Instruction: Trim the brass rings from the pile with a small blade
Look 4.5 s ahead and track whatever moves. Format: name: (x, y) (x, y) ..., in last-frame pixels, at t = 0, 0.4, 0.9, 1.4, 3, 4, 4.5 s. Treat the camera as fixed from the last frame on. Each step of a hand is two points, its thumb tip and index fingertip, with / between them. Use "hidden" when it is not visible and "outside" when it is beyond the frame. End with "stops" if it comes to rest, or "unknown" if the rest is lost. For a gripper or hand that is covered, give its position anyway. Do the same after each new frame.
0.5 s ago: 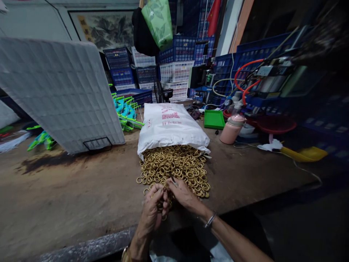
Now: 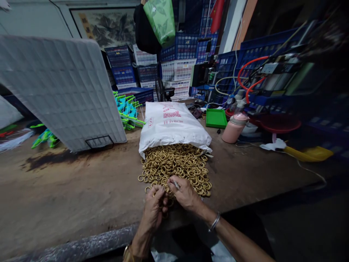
small blade with white-wrapped handle: (176, 185) (175, 184) (174, 184) (169, 192) (178, 182) (184, 199) (179, 205)
handful of brass rings: (162, 202) (158, 197) (158, 196) (157, 197) hidden hidden hidden
left hand: (165, 186)/(163, 191) (166, 189)/(166, 193) (166, 188)/(166, 193) (165, 188)/(166, 191) (185, 233)/(184, 229) (177, 204)/(179, 211) (175, 205)/(174, 210)
right hand: (169, 183)/(168, 188) (167, 182)/(170, 191) (167, 182)/(170, 190) (177, 196)/(171, 195) (173, 183)/(172, 184) (176, 196)/(179, 205) (181, 208)/(177, 210)

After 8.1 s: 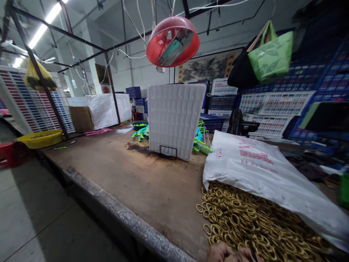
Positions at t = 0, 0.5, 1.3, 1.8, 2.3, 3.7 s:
small blade with white-wrapped handle: hidden hidden outside outside outside (239, 244)

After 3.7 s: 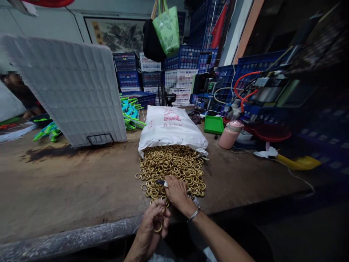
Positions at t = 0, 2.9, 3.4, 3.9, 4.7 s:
small blade with white-wrapped handle: (163, 183) (174, 188) (221, 184) (215, 196) hidden
right hand: (168, 186)/(166, 182) (180, 182)/(177, 170) (214, 186)/(208, 181) (206, 193)/(201, 193) unknown

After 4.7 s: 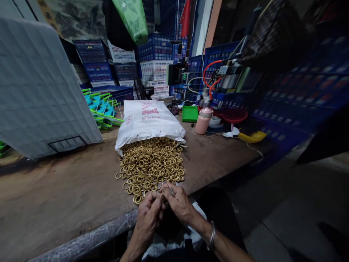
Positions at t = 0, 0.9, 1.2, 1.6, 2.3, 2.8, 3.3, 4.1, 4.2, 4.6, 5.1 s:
small blade with white-wrapped handle: hidden (168, 178) (160, 178) (165, 173) (166, 182) (166, 182) (159, 192) (153, 178) (153, 177) (162, 175) (165, 179)
handful of brass rings: hidden (160, 216) (152, 219) (148, 203) (155, 193) (153, 199) (153, 200) (146, 208) (145, 208) (147, 196) (146, 193)
left hand: (162, 194)/(162, 203) (162, 200)/(167, 210) (157, 200)/(159, 198) (152, 188)/(152, 190) (157, 188)/(159, 190) (155, 188)/(156, 194) (155, 188)/(154, 194) (150, 193)/(152, 190) (148, 193)/(152, 191) (148, 182)/(149, 182) (154, 186)/(156, 192)

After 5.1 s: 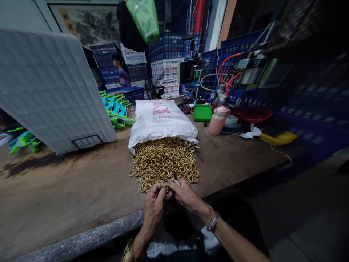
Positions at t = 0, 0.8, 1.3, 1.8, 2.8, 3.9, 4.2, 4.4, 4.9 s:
small blade with white-wrapped handle: (177, 180) (175, 183) (176, 184) (169, 194) (171, 187) (159, 171) (163, 168) (169, 174) (168, 189)
handful of brass rings: (159, 193) (163, 202) (162, 202) (163, 201) (160, 206) (146, 202) (144, 201) (139, 205) (145, 207)
left hand: (166, 187)/(168, 193) (166, 189)/(167, 197) (164, 189)/(165, 195) (165, 192)/(164, 196) (163, 194)/(164, 201) (146, 189)/(151, 188) (144, 187)/(147, 192) (141, 190)/(142, 193) (148, 193)/(149, 193)
right hand: (168, 181)/(169, 186) (167, 183)/(170, 189) (168, 183)/(168, 189) (178, 199)/(168, 194) (163, 186)/(166, 196) (163, 174)/(161, 170) (168, 170)/(165, 167) (171, 177)/(168, 174) (174, 192)/(167, 187)

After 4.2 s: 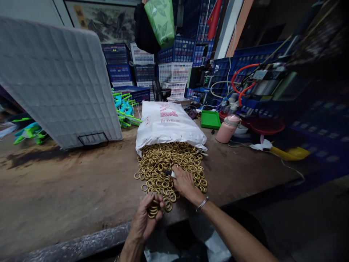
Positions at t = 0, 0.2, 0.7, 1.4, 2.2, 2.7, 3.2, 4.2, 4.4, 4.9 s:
small blade with white-wrapped handle: (171, 173) (177, 181) (175, 196) (183, 188) (183, 188) (182, 190) (175, 194) (167, 192) (173, 187) (176, 191)
handful of brass rings: (153, 208) (148, 212) (154, 215) (163, 195) (171, 203) (170, 205) (171, 203) (150, 201) (153, 202) (166, 202)
left hand: (154, 194)/(156, 199) (150, 196)/(151, 199) (158, 200)/(158, 200) (172, 189)/(172, 196) (173, 192)/(174, 198) (173, 191)/(172, 196) (173, 192)/(172, 199) (150, 190)/(152, 190) (154, 191)/(155, 190) (167, 188)/(168, 195)
right hand: (176, 176)/(173, 172) (180, 184)/(176, 181) (181, 200)/(174, 194) (176, 187)/(175, 191) (175, 187)/(177, 195) (177, 191)/(174, 194) (182, 199)/(174, 194) (174, 195)/(171, 190) (178, 190)/(176, 187) (182, 195)/(175, 189)

